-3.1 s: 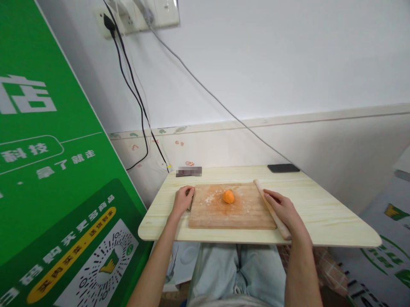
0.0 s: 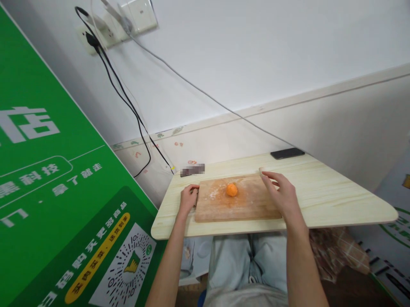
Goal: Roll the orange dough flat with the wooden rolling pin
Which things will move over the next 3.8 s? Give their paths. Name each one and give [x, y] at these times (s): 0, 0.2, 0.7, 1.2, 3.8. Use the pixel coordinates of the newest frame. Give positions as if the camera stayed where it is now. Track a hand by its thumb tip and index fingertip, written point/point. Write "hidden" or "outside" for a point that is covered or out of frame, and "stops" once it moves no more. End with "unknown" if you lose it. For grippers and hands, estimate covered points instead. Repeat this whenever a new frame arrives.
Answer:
left hand: [195, 190]/[200, 188] [195, 189]/[200, 188] [195, 189]/[200, 188] [195, 183]/[196, 176] unknown
right hand: [264, 176]/[260, 173] [241, 181]/[237, 178] [231, 191]/[227, 180] [233, 192]/[228, 180] [218, 179]/[222, 176]

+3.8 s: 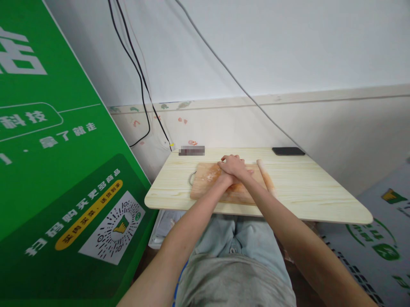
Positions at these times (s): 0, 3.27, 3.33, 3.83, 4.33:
right hand: [218, 163]/[223, 162] [220, 163]/[220, 163] [219, 163]/[220, 164] [215, 150]/[215, 149] [226, 150]/[222, 148]

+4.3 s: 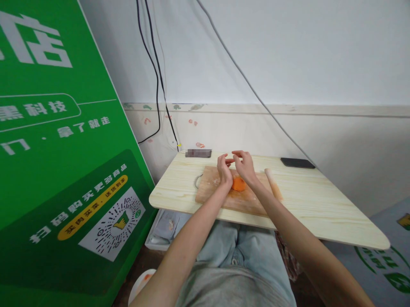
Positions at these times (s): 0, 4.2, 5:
left hand: [224, 157]/[228, 155] [253, 169]/[250, 170] [257, 170]/[256, 169]

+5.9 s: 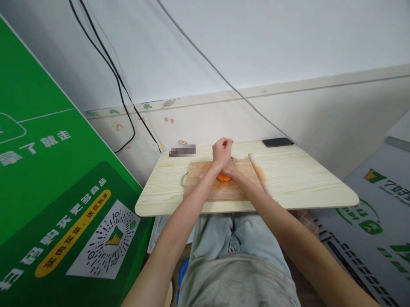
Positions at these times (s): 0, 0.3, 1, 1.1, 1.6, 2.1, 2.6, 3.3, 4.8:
wooden rolling pin: [260, 175] [260, 175] [260, 175] [260, 175] [262, 177] [259, 167] [231, 171] [227, 170] [226, 172]
left hand: [229, 142]/[234, 145] [217, 152]/[221, 154] [227, 163]/[225, 156] [227, 163]/[226, 155] [226, 161]/[227, 155] [211, 152]/[217, 154] [208, 155]/[210, 157] [207, 164]/[219, 157] [214, 164]/[214, 165]

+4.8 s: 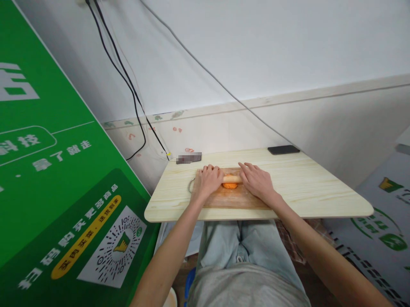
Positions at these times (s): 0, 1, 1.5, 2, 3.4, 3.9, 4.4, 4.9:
right hand: [242, 170]/[240, 163] [241, 173]/[241, 175] [240, 169]/[240, 166] [239, 166]/[239, 163] [238, 164]/[241, 168] [239, 165]/[241, 168] [239, 167]/[240, 171] [240, 172]/[241, 175]

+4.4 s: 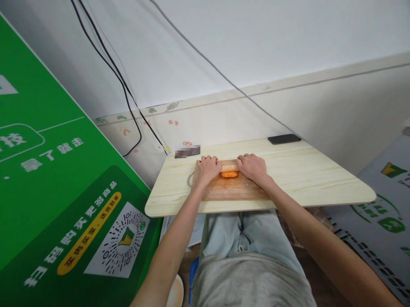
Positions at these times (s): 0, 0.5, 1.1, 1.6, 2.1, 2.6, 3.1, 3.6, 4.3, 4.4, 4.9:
wooden rolling pin: [229, 168] [230, 172] [228, 166] [228, 163] [228, 168] [230, 172] [230, 177] [229, 174] [237, 161] stops
left hand: [217, 161]/[217, 163] [217, 167]/[218, 167] [216, 159]/[215, 157] [216, 155]/[214, 155] [216, 161]/[215, 161] [219, 167]/[218, 167] [219, 174]/[220, 169] [219, 171]/[220, 168] [223, 169]/[214, 160] [238, 174]/[222, 161] [234, 170]/[229, 168]
right hand: [239, 159]/[240, 163] [240, 164]/[241, 166] [236, 156]/[237, 156] [235, 154]/[237, 154] [237, 159]/[240, 160] [239, 165]/[241, 166] [241, 175]/[243, 162] [240, 170]/[238, 161] [248, 167]/[245, 157] stops

